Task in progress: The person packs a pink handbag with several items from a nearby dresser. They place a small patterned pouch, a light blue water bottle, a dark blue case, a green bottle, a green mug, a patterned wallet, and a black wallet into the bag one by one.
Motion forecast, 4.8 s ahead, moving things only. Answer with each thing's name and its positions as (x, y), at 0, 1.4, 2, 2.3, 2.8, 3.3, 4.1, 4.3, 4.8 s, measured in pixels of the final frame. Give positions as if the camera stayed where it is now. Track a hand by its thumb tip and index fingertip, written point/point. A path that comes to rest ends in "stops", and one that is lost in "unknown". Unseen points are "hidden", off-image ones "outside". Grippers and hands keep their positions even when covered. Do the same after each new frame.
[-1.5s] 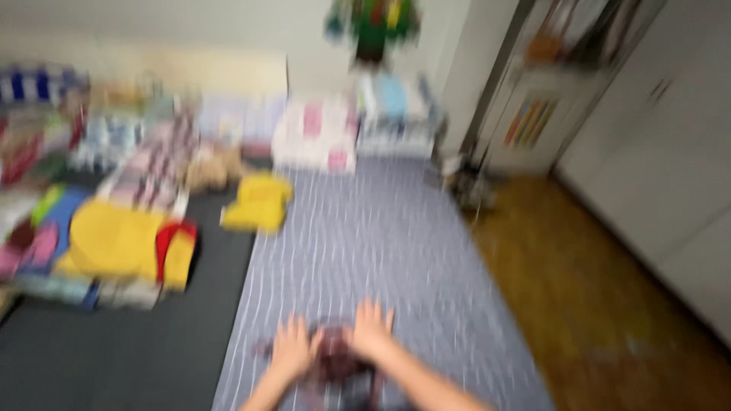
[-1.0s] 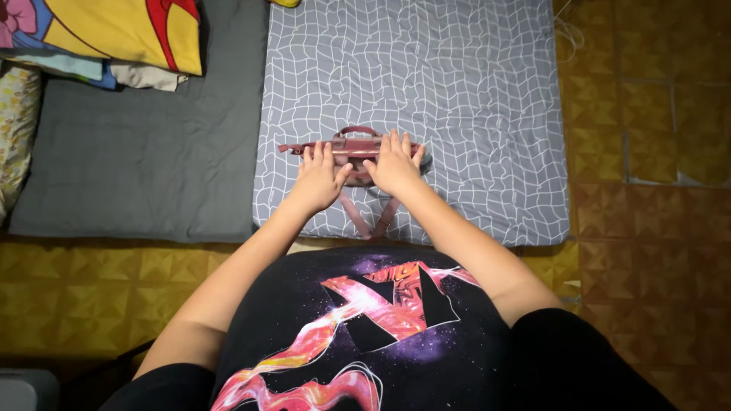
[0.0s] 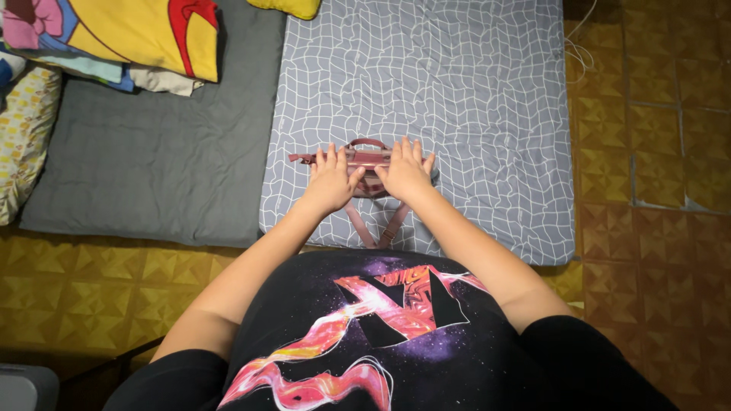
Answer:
left hand: (363, 171)/(340, 147) (363, 185)/(339, 158) (337, 193)/(330, 192) (332, 190)/(324, 184) (311, 169)/(305, 155) (357, 180)/(353, 167) (342, 178)/(345, 175) (348, 172)/(329, 175) (347, 174)/(334, 177)
right hand: (377, 169)/(399, 143) (369, 180)/(386, 152) (400, 173)/(401, 171) (396, 165)/(397, 166) (355, 166)/(357, 164) (412, 177)/(413, 177) (410, 173)/(415, 173) (404, 177)/(415, 172) (410, 180)/(421, 173)

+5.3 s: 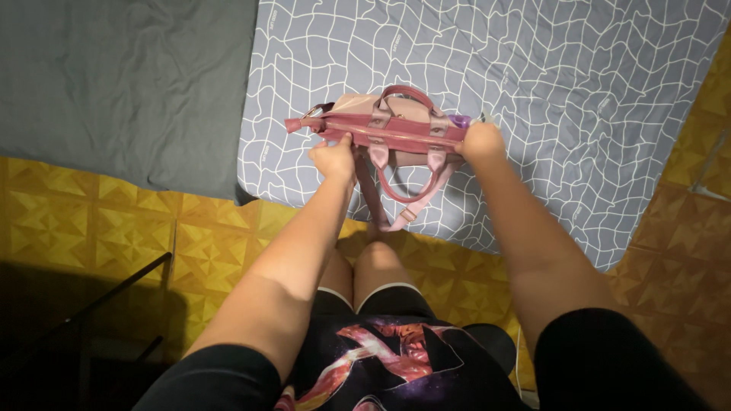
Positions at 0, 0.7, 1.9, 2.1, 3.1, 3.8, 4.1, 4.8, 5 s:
pink handbag: (400, 134) (403, 133) (398, 132) (397, 129) (388, 125) (386, 131) (382, 133) (355, 122) (355, 122)
left hand: (347, 136)/(327, 142) (343, 138)/(335, 141) (365, 172)/(364, 186) (360, 178)/(356, 192) (376, 179)/(376, 181) (389, 178)/(396, 163) (378, 187)/(383, 164) (265, 289)/(232, 259) (173, 351)/(132, 330)
right hand: (463, 143)/(473, 135) (334, 117)/(340, 119) (433, 82)/(439, 74) (429, 70)/(436, 61) (428, 81)/(444, 69) (418, 120)/(436, 66) (427, 141)/(448, 92) (250, 290)/(226, 282) (129, 378)/(92, 385)

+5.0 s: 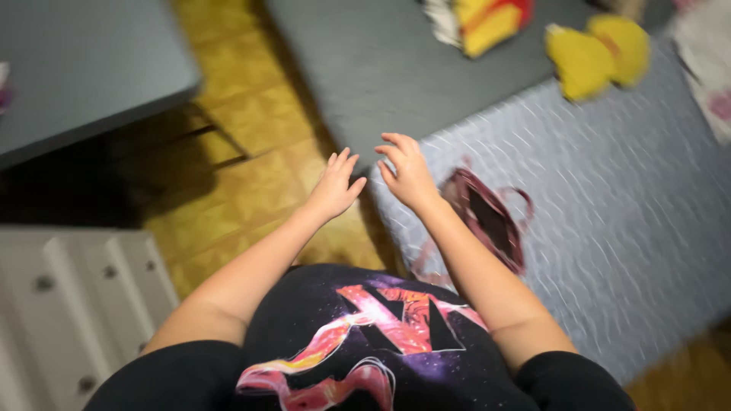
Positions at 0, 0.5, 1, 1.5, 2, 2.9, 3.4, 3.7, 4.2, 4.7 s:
white patterned cloth pouch with red and purple trim: hidden outside outside outside outside outside outside (43, 51) (227, 79) (479, 221)
left hand: (363, 181)/(354, 155) (126, 147)/(92, 128) outside outside outside (1, 128)/outside outside (23, 68)/(42, 65) (210, 79)/(222, 73) (460, 188)/(459, 199)
right hand: (381, 165)/(380, 150) (135, 136)/(119, 123) (2, 126)/outside outside outside outside/(2, 88) outside (36, 36)/(43, 26) (219, 87)/(231, 65) (482, 234)/(490, 215)

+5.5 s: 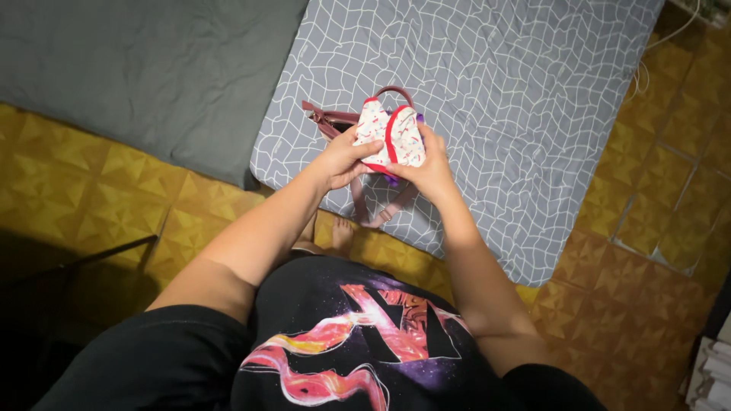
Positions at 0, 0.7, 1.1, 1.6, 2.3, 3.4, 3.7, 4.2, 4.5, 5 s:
white patterned cloth pouch with red and purple trim: (388, 137) (357, 141) (380, 136) (391, 113) (418, 115) (387, 119) (391, 127) (422, 118) (389, 129) (370, 130)
left hand: (378, 143)/(385, 126) (351, 114)/(374, 139) (377, 134)/(386, 129) (381, 113)/(390, 109) (353, 82)/(362, 80) (373, 111)/(392, 115) (385, 113)/(404, 118) (344, 134)/(348, 126) (360, 128)/(360, 116) (339, 123)/(362, 116)
right hand: (390, 168)/(419, 124) (381, 155)/(371, 143) (395, 165)/(397, 147) (396, 126)/(435, 96) (491, 100)/(468, 96) (402, 108)/(436, 85) (398, 133)/(390, 120) (427, 123)/(427, 112) (412, 145)/(401, 132) (384, 134)/(376, 125)

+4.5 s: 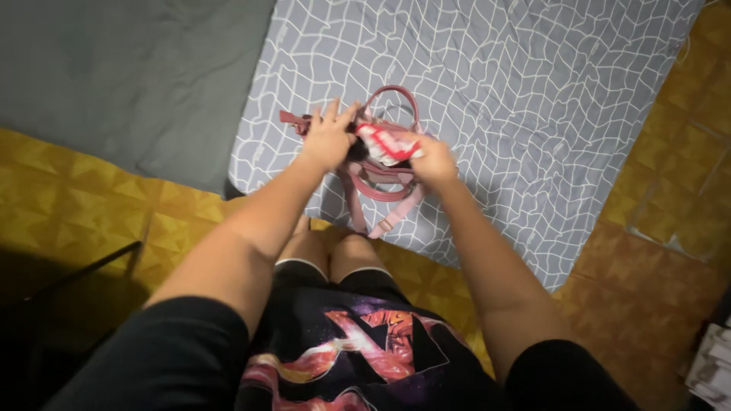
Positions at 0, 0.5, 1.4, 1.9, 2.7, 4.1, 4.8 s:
white patterned cloth pouch with red and purple trim: (388, 144) (365, 140) (351, 139) (371, 134) (363, 144) stops
left hand: (352, 138)/(353, 122) (328, 128)/(355, 119) (328, 122)/(351, 111) (332, 120)/(353, 110) (288, 222)/(288, 180) outside outside
right hand: (416, 159)/(403, 143) (382, 140)/(373, 129) (356, 144)/(367, 119) (335, 145)/(328, 137) (407, 188)/(397, 180) outside outside

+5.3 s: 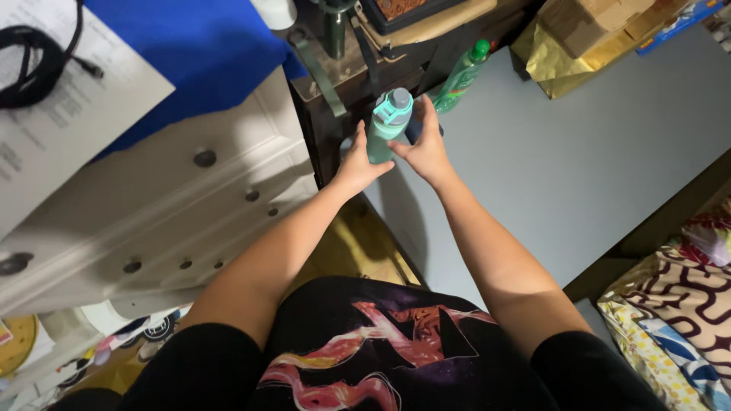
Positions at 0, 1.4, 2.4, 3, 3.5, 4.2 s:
light blue water bottle: (388, 126) (422, 212) outside outside outside outside
left hand: (394, 164)/(360, 116) (413, 214)/(432, 189) outside outside outside outside
right hand: (389, 143)/(426, 94) (401, 256)/(431, 229) outside outside outside outside

